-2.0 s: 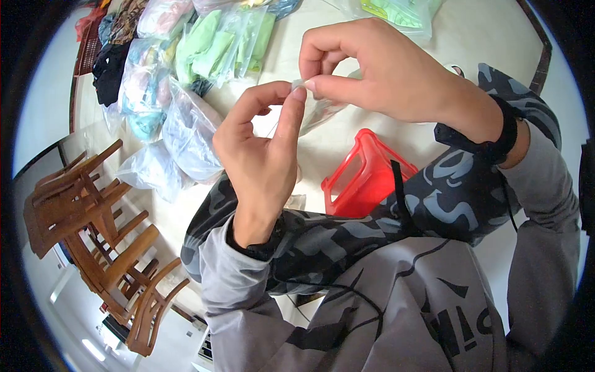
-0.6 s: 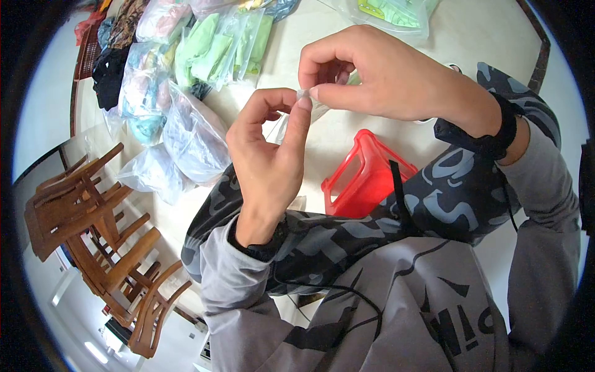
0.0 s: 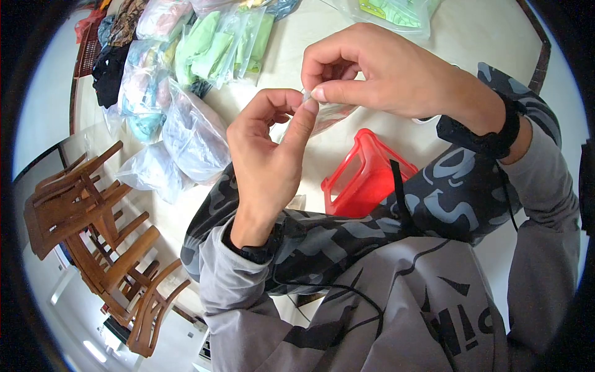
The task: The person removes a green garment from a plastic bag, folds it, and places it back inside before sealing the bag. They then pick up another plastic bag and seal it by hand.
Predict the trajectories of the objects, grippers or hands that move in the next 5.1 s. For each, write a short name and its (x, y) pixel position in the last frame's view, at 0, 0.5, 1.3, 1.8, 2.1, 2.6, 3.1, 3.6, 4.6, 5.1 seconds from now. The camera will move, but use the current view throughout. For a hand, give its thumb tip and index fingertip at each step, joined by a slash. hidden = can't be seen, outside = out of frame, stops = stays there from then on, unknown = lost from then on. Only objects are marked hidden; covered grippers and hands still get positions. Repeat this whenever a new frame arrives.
clear plastic zip bag with green garment: (329, 114) (320, 111) (322, 119) (327, 133) (319, 124) (282, 95) (252, 106) outside (355, 325) (358, 315)
left hand: (311, 105)/(303, 102) (306, 107)/(299, 101) (305, 106)/(299, 102) (307, 114)/(302, 111) (287, 104)/(280, 104) (211, 77)/(214, 70) (159, 119)/(155, 89) (205, 356)/(196, 354) (287, 320)/(286, 314) (292, 317)/(290, 310)
right hand: (324, 96)/(327, 92) (325, 95)/(329, 91) (318, 99)/(319, 91) (322, 112)/(328, 106) (326, 93)/(331, 78) (319, 98)/(324, 86) (317, 65)/(322, 51) (436, 345)/(432, 361) (398, 300)/(380, 313) (414, 304)/(406, 310)

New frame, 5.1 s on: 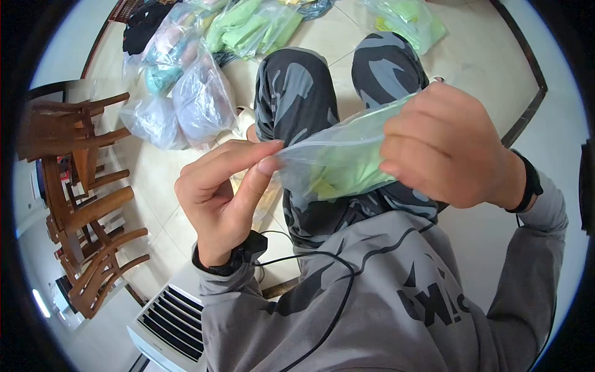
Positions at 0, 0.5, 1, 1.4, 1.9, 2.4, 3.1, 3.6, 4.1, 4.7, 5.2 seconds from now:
clear plastic zip bag with green garment: (346, 158) (367, 151) (362, 136) (351, 127) (366, 125) (391, 125) (377, 116) (367, 133) (350, 186) (305, 122) (333, 115)
left hand: (271, 162)/(274, 146) (280, 164)/(285, 146) (248, 166)/(249, 144) (239, 165)/(237, 144) (248, 176)/(249, 155) (255, 204)/(252, 149) (364, 82)/(359, 82) (360, 87)/(344, 68) (354, 91)/(334, 76) (310, 96)/(296, 77) (316, 103)/(309, 83)
right hand: (403, 170)/(397, 148) (415, 132)/(409, 117) (423, 91)/(422, 85) (447, 96)/(430, 90) (459, 70)/(456, 60) (448, 63)/(445, 42) (401, 91)/(405, 25) (371, 73)/(366, 64) (370, 47)/(362, 29) (325, 87)/(327, 77) (334, 95)/(337, 88)

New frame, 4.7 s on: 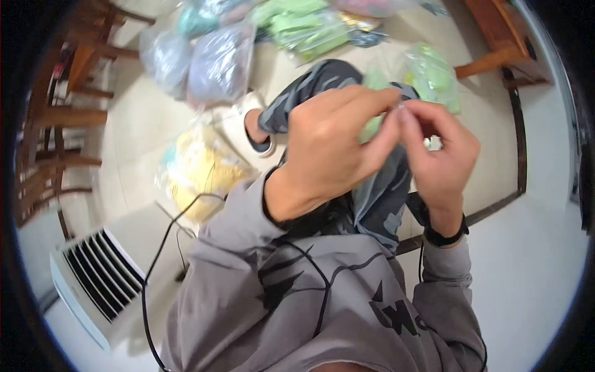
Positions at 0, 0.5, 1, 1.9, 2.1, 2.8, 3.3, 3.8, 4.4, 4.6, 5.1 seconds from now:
clear plastic zip bag with green garment: (374, 128) (395, 135) (393, 142) (391, 143) (392, 149) (391, 135) (393, 138) (396, 144) stops
left hand: (391, 113)/(393, 95) (387, 120)/(394, 103) (390, 129)/(388, 124) (380, 144)/(378, 140) (386, 149)/(386, 143) (385, 158)/(387, 148) (383, 170)/(384, 161) (390, 170)/(386, 168) (388, 166)/(385, 169) (393, 177)/(391, 173) (396, 178)/(396, 162)
right hand: (401, 113)/(406, 106) (402, 121)/(406, 118) (405, 131)/(402, 137) (399, 147)/(401, 135) (400, 148)/(400, 136) (399, 151)/(408, 143) (400, 164)/(401, 151) (411, 162)/(405, 165) (412, 167)/(401, 177) (409, 159)/(395, 169) (408, 154)/(400, 170)

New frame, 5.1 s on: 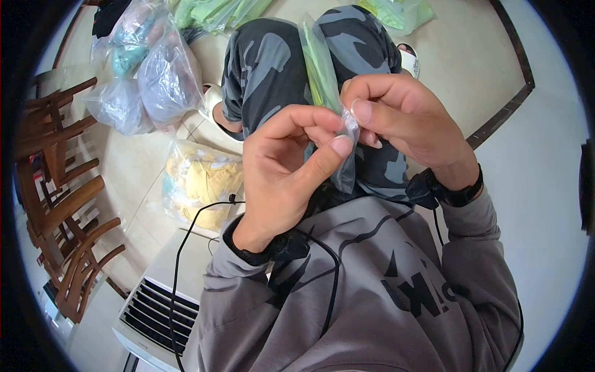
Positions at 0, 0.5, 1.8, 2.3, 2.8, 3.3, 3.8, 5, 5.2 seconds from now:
clear plastic zip bag with green garment: (330, 100) (324, 100) (310, 35) (312, 24) (315, 32) (309, 26) (310, 25) (313, 37) (309, 35)
left hand: (348, 146)/(341, 123) (336, 156)/(347, 128) (310, 57)/(319, 49) (312, 51)/(322, 42) (307, 36)/(315, 37) (309, 41)/(315, 39) (304, 31)/(314, 27) (310, 39)/(308, 33) (306, 39)/(304, 35)
right hand: (352, 107)/(355, 130) (351, 105)/(346, 132) (321, 32)/(324, 49) (318, 21)/(325, 38) (318, 23)/(318, 41) (325, 21)/(312, 41) (321, 21)/(311, 42) (316, 30)/(315, 40) (317, 33)/(313, 42)

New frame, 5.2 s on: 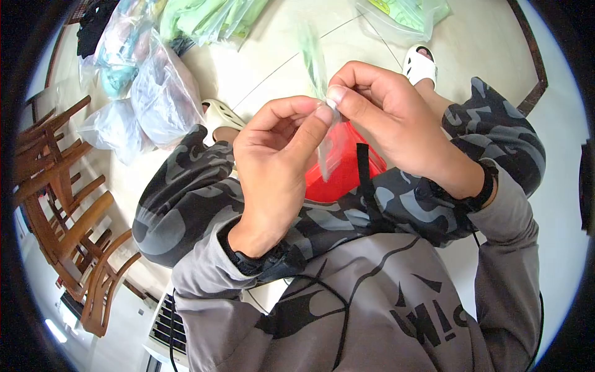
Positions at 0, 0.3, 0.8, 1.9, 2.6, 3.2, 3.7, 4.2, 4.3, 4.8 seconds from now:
clear plastic zip bag with green garment: (325, 100) (325, 99) (329, 98) (338, 100) (341, 98) (348, 109) (353, 121) (358, 128) (358, 128) (343, 108)
left hand: (323, 113)/(320, 102) (315, 111)/(309, 102) (316, 109)/(294, 95) (324, 119)/(306, 111) (326, 105)/(315, 90) (347, 120)/(329, 114) (356, 138)/(344, 123) (358, 145)/(354, 115) (355, 139)/(349, 108) (353, 125)/(332, 101)
right hand: (336, 97)/(331, 105) (332, 93)/(326, 104) (338, 88)/(332, 98) (346, 84)/(333, 109) (351, 82)/(345, 101) (369, 118)/(363, 115) (378, 133)/(379, 134) (373, 127)/(376, 135) (372, 119)/(374, 130) (355, 114)/(356, 117)

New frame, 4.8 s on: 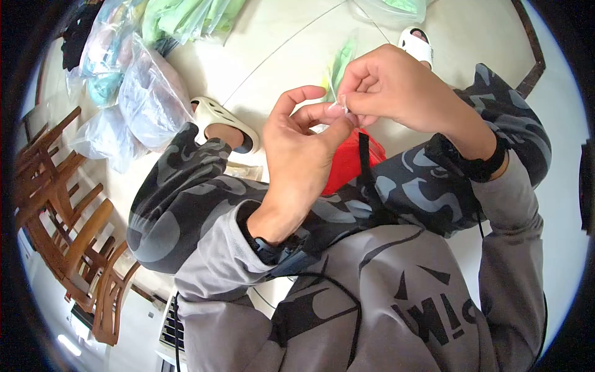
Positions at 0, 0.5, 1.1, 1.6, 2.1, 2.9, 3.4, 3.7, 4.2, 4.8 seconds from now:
clear plastic zip bag with green garment: (335, 99) (334, 95) (327, 84) (334, 92) (332, 95) (334, 101) (332, 100) stops
left hand: (346, 117)/(322, 92) (339, 116)/(327, 99) (320, 105)/(312, 94) (312, 81)/(307, 71) (308, 83)/(309, 70) (312, 89)/(313, 75) (309, 92)/(313, 75) (310, 97)/(314, 81) (303, 91)/(313, 77) (288, 82)/(302, 68)
right hand: (348, 104)/(349, 108) (343, 102)/(343, 109) (353, 85)/(345, 81) (353, 84)/(343, 72) (350, 89)/(335, 81) (342, 84)/(343, 74) (335, 82)/(339, 84) (336, 88)/(341, 85) (330, 87)/(339, 84) (333, 83)/(340, 78)

